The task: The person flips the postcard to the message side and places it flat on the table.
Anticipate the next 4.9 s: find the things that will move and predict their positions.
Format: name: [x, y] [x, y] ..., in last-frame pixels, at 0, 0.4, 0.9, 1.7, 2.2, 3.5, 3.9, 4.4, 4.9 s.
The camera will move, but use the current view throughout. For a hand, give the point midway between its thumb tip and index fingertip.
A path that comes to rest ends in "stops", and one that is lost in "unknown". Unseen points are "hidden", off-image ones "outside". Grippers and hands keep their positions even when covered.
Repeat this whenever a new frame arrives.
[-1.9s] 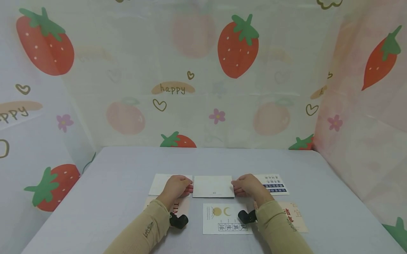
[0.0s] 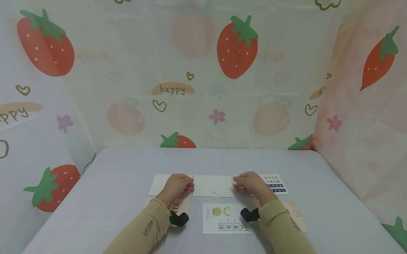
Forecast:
left hand: [191, 176] [194, 174] [204, 174] [224, 177] [234, 180] [243, 181] stops
right hand: [230, 176] [233, 173] [244, 170] [266, 171] [272, 172] [275, 175] [276, 179] [277, 182] [277, 183]

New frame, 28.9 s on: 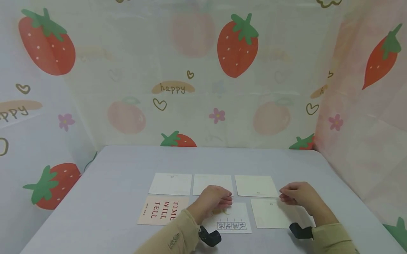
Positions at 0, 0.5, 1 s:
left hand: [226, 189] [213, 190] [203, 194]
right hand: [273, 188] [260, 189] [247, 194]

